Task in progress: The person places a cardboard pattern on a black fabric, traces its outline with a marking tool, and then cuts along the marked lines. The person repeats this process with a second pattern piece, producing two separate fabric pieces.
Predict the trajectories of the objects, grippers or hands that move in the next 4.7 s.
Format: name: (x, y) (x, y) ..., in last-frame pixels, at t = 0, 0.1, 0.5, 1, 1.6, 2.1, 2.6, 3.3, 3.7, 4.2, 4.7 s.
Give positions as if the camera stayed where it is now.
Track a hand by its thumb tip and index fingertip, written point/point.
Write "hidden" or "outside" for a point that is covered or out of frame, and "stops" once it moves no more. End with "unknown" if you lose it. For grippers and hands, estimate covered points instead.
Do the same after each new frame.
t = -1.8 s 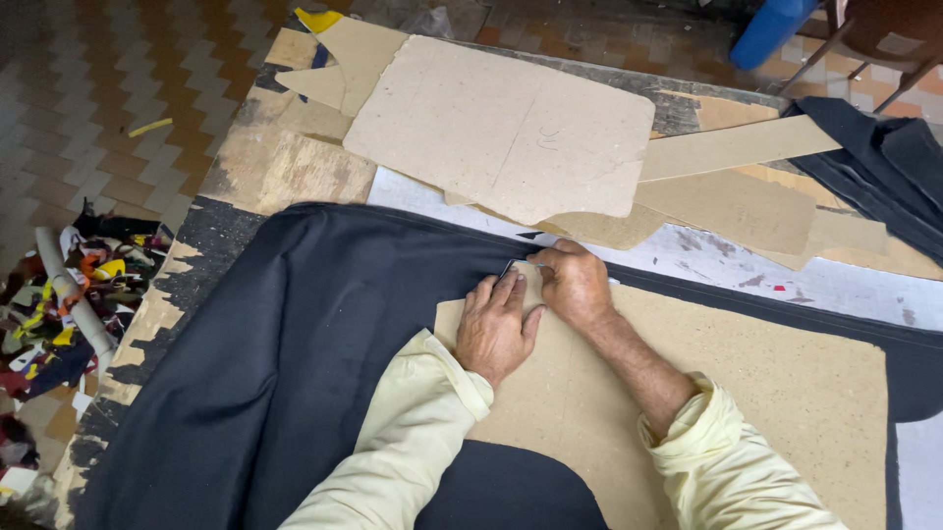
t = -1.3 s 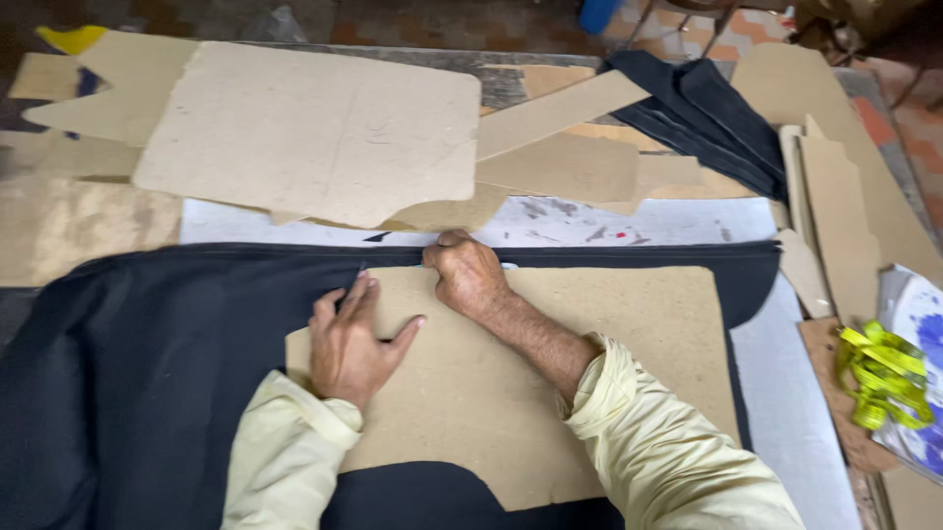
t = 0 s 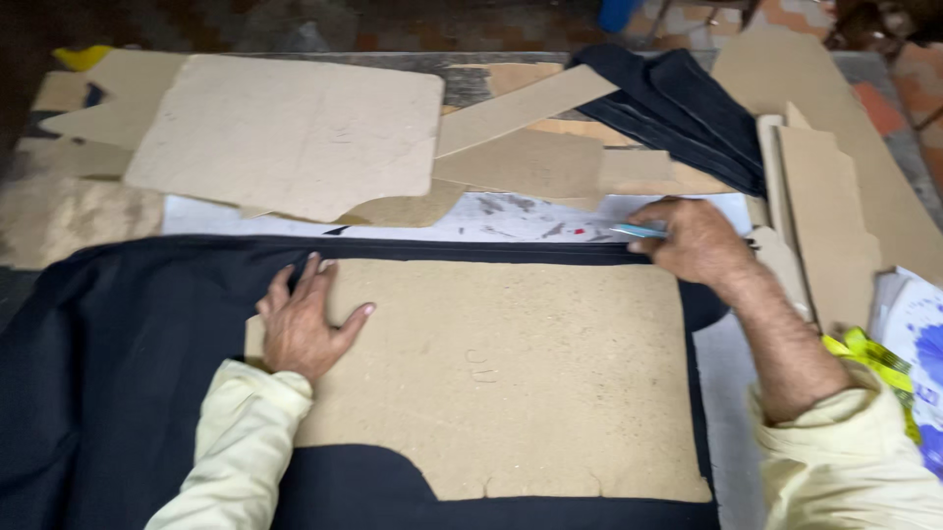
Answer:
blue craft knife: (637, 230) (550, 236) (514, 225) (467, 214) (446, 230) (436, 189) (369, 247) (388, 245) (576, 421) outside (665, 516)
large black fabric sheet: (169, 383) (169, 383) (142, 441) (126, 456) (126, 439) (69, 446) (138, 407) stops
left hand: (369, 311)/(329, 267) (372, 307)/(330, 263) (375, 305)/(333, 262) (378, 304)/(337, 266) (379, 304)/(338, 263) (382, 304)/(340, 264) (383, 308)/(340, 274) (382, 304)/(337, 272) (380, 303)/(334, 271) (374, 299)/(328, 277) (391, 326)/(361, 277)
right hand: (636, 257)/(631, 226) (540, 264)/(544, 232) (501, 250)/(510, 214) (462, 232)/(467, 201) (439, 252)/(450, 237) (438, 220)/(441, 182) (373, 257)/(354, 247) (403, 253)/(384, 243) (581, 445)/(581, 425) outside/(714, 499) (626, 519)/(681, 474)

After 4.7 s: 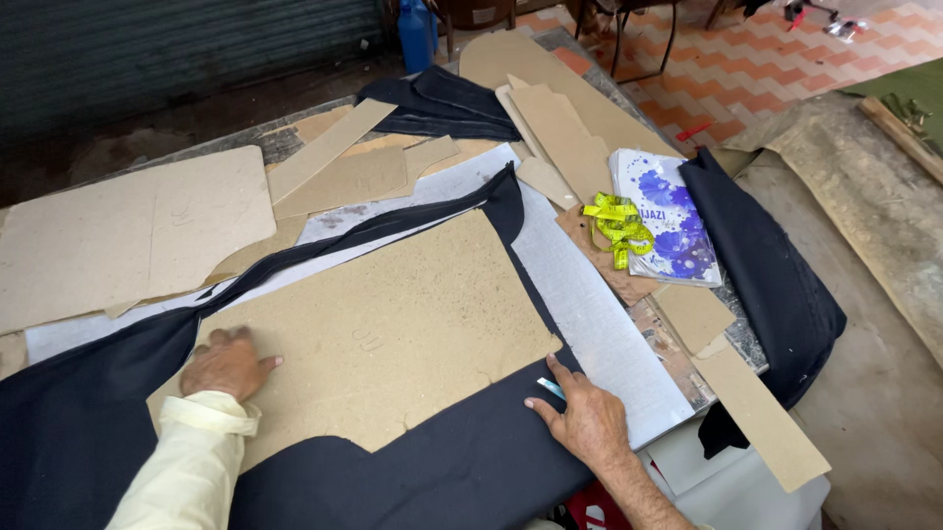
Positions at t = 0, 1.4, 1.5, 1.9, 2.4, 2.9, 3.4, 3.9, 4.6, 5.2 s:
blue craft knife: (553, 389) (300, 156) (292, 158) (338, 185) (625, 340) (559, 466) (578, 463) (555, 435) (550, 408) (552, 406)
long cardboard strip: (324, 150) (318, 147) (321, 151) (369, 206) (542, 323) (501, 335) (517, 343) (465, 267) (481, 269) (474, 260)
left hand: (287, 357)/(245, 331) (460, 346)/(442, 309) (460, 344)/(445, 313) (473, 367)/(432, 305) (486, 370)/(423, 306) (516, 337)/(492, 319) (511, 333)/(505, 315) (438, 192)/(434, 175) (453, 221)/(430, 190) (451, 222)/(425, 197)
right hand: (527, 405)/(552, 354) (304, 195)/(275, 137) (302, 200)/(277, 156) (343, 203)/(341, 193) (607, 350)/(599, 332) (565, 455)/(572, 444) (559, 474)/(583, 407) (535, 448)/(557, 399) (531, 420)/(547, 382) (538, 414)/(555, 383)

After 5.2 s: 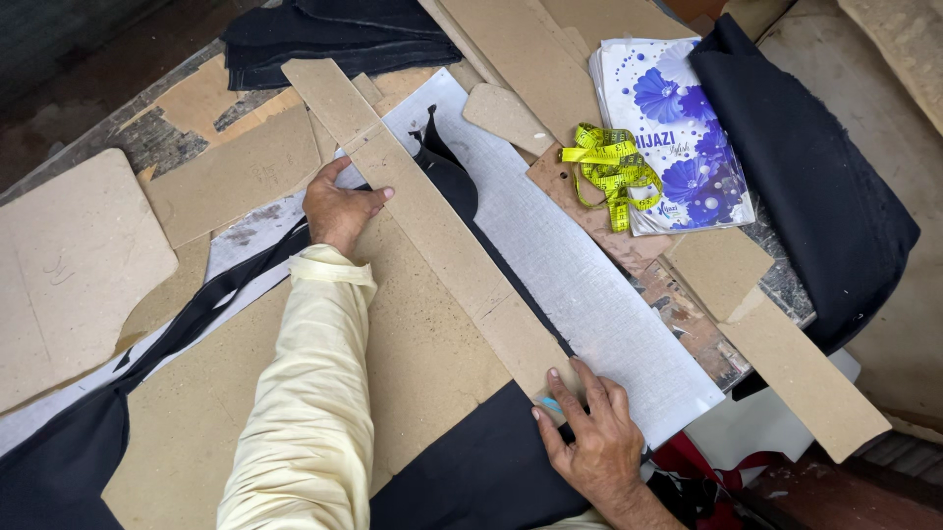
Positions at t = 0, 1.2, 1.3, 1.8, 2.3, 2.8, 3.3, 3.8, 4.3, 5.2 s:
blue craft knife: (551, 403) (549, 400) (550, 399) (616, 339) (444, 186) (450, 194) (574, 350) (631, 371) (433, 83) (514, 300)
long cardboard strip: (430, 236) (444, 244) (443, 246) (450, 244) (449, 240) (446, 237) (436, 232) (447, 236) stops
small black fabric offcut: hidden hidden hidden hidden hidden hidden (446, 171) (446, 171) (413, 103) (409, 105)
left hand: (391, 192)/(350, 162) (474, 297)/(453, 226) (477, 303)/(455, 230) (480, 301)/(446, 209) (479, 301)/(425, 190) (481, 302)/(426, 193) (481, 301)/(425, 190) (485, 295)/(420, 199) (483, 295)/(416, 206) (436, 261)/(399, 226)
right hand: (536, 414)/(552, 375) (537, 409)/(550, 371) (537, 409)/(550, 371) (589, 361)/(596, 320) (446, 196)/(435, 167) (449, 201)/(439, 178) (574, 352)/(560, 321) (633, 364)/(599, 350) (423, 105)/(429, 84) (492, 344)/(510, 287)

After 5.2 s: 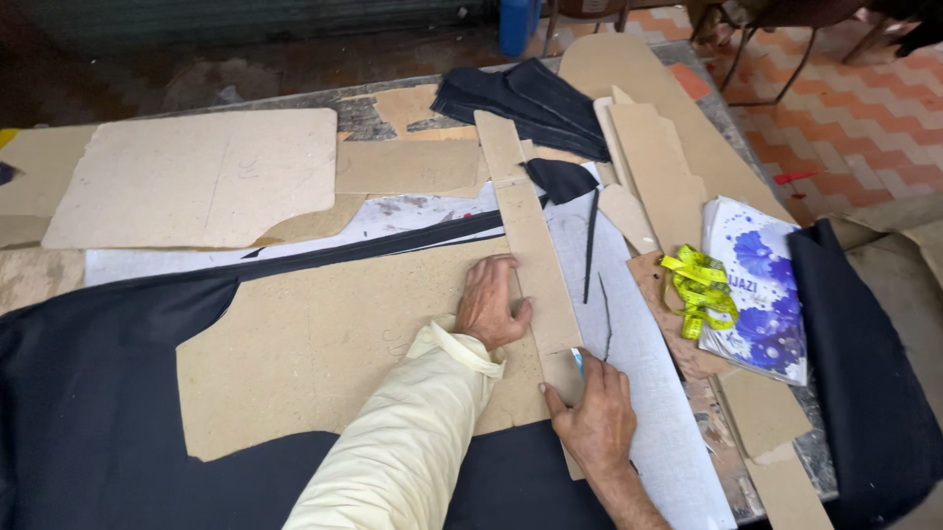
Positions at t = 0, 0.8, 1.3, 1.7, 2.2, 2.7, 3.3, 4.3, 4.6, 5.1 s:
blue craft knife: (579, 361) (645, 367) (579, 285) (508, 234) (420, 170) (589, 404) (607, 366) (773, 387) (765, 399) (599, 330)
large shaped cardboard pattern: (380, 346) (380, 346) (380, 346) (380, 346) (380, 346) (380, 346) (386, 346) (617, 258) (693, 238) (477, 198)
long cardboard strip: (542, 287) (582, 307) (561, 285) (554, 227) (373, 181) stops
left hand: (527, 301)/(514, 261) (299, 413)/(233, 401) (301, 412)/(231, 402) (301, 414)/(233, 407) (301, 415)/(234, 408) (303, 415)/(230, 408) (297, 409)/(230, 403) (293, 411)/(214, 411) (280, 413)/(205, 406) (256, 393)/(186, 376)
right hand: (544, 390)/(581, 349) (613, 389)/(624, 335) (542, 320)/(582, 274) (568, 246)/(563, 254) (423, 199)/(418, 160) (562, 416)/(592, 381) (571, 371)/(592, 364) (784, 351)/(795, 333) (789, 355)/(769, 347) (561, 346)/(593, 337)

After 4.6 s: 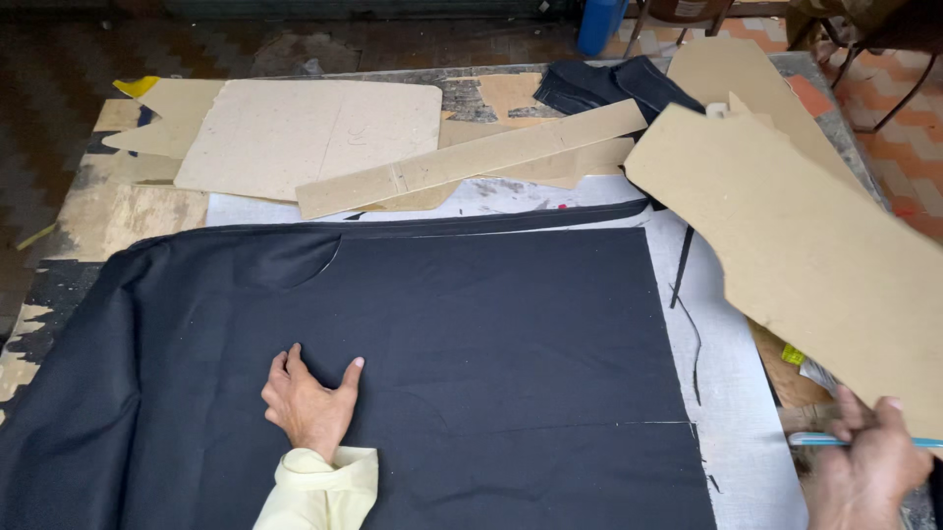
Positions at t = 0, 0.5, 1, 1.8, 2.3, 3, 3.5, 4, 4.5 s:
blue craft knife: (862, 440) (685, 340) (676, 317) (509, 434) (513, 432) (397, 409) (399, 380) (308, 430) (314, 430)
large shaped cardboard pattern: (818, 258) (498, 197) stops
shaped black fabric panel: (486, 336) (489, 328) (487, 324) (484, 319) (487, 322) (469, 330) (443, 328) (425, 320) (417, 317)
left hand: (362, 369)/(296, 351) (341, 347)/(281, 321) (319, 331)/(319, 311) (327, 332)/(306, 334) (327, 334)/(313, 331) (313, 370)/(311, 328) (314, 368)/(322, 327) (316, 366)/(317, 347) (317, 364)/(314, 348)
right hand: (899, 398)/(874, 387) (641, 350)/(675, 346) (639, 319)/(646, 317) (482, 439)/(474, 436) (502, 434)/(481, 428) (385, 406)/(390, 371) (392, 400)/(398, 371) (304, 427)/(305, 399) (309, 450)/(314, 422)

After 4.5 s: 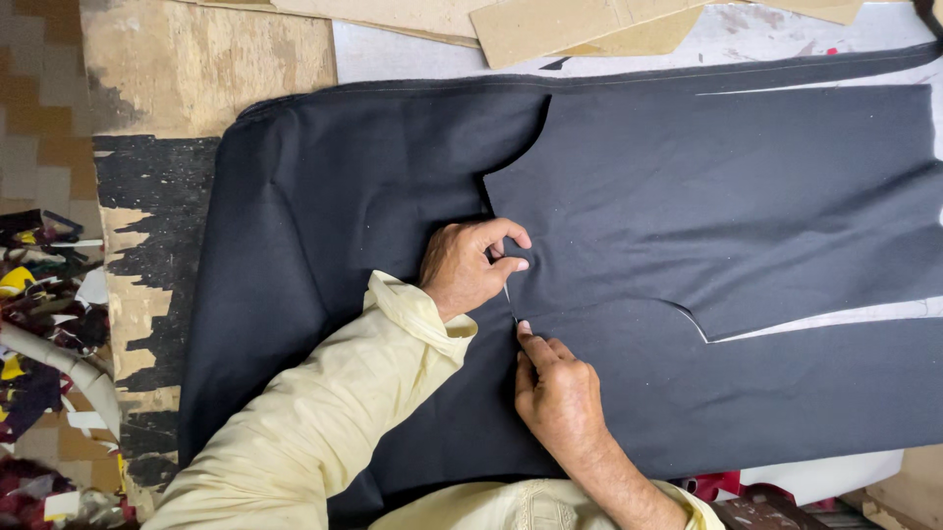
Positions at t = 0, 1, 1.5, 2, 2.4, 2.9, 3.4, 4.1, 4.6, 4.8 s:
blue craft knife: (526, 336) (573, 312) (575, 314) (572, 306) (732, 311) (766, 324) (736, 315) (546, 49) (544, 171) (546, 162)
large black fabric sheet: (361, 280) (361, 280) (361, 280) (361, 280) (361, 280) (361, 280) (361, 280) (340, 310) (329, 303) (329, 303)
shaped black fabric panel: (722, 206) (707, 202) (700, 202) (719, 202) (743, 199) (751, 207) (749, 226) (739, 215) (710, 213) (706, 213)
left hand: (527, 262)/(523, 243) (524, 261)/(520, 247) (524, 259)/(520, 248) (517, 236)/(513, 228) (538, 243)/(545, 215) (523, 250)/(526, 243) (514, 234)/(478, 185) (518, 225)/(476, 174) (522, 231)/(463, 185) (524, 231)/(463, 185)
right hand: (526, 358)/(522, 327) (561, 323)/(531, 312) (552, 327)/(524, 313) (582, 318)/(548, 303) (673, 333)/(736, 273) (786, 316)/(764, 279) (730, 338)/(720, 306) (533, 74)/(527, 55) (529, 185)/(497, 177) (525, 180)/(501, 168)

